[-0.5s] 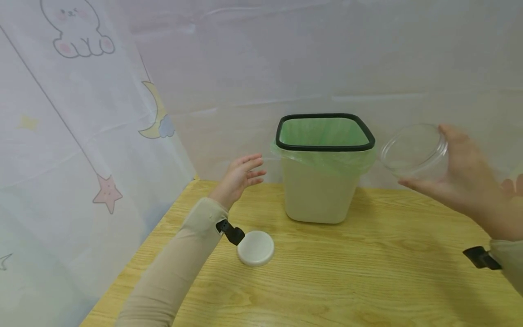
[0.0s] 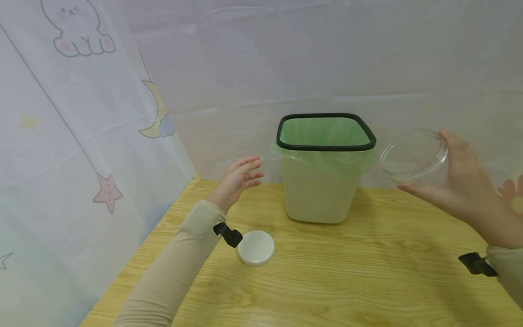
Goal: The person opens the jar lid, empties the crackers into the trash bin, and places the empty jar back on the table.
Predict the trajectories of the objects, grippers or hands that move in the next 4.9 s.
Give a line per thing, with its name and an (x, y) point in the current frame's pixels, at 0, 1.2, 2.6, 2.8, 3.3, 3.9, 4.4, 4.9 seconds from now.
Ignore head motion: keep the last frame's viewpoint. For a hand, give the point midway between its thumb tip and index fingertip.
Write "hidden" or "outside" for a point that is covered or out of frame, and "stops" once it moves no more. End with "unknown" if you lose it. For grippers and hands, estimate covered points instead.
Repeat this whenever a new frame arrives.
clear plastic jar: (422, 163) (416, 178) (405, 199) (403, 201) (396, 209) (387, 216) (379, 225) (371, 234)
left hand: (264, 158) (265, 166) (265, 175) (264, 176) (265, 179) (261, 184) (260, 188) (262, 194)
right hand: (423, 160) (425, 175) (415, 196) (413, 199) (406, 206) (398, 213) (389, 223) (383, 232)

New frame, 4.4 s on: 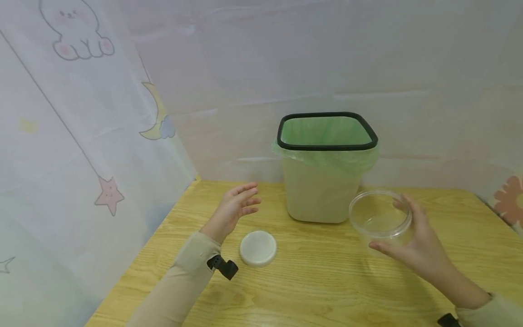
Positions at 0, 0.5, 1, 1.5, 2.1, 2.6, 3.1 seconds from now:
clear plastic jar: (382, 224) (373, 234) (366, 239) (360, 239) (355, 242) (352, 247) (358, 250)
left hand: (262, 188) (263, 194) (264, 197) (263, 200) (264, 202) stops
right hand: (392, 222) (385, 231) (378, 235) (375, 236) (369, 241) (365, 246) (371, 247)

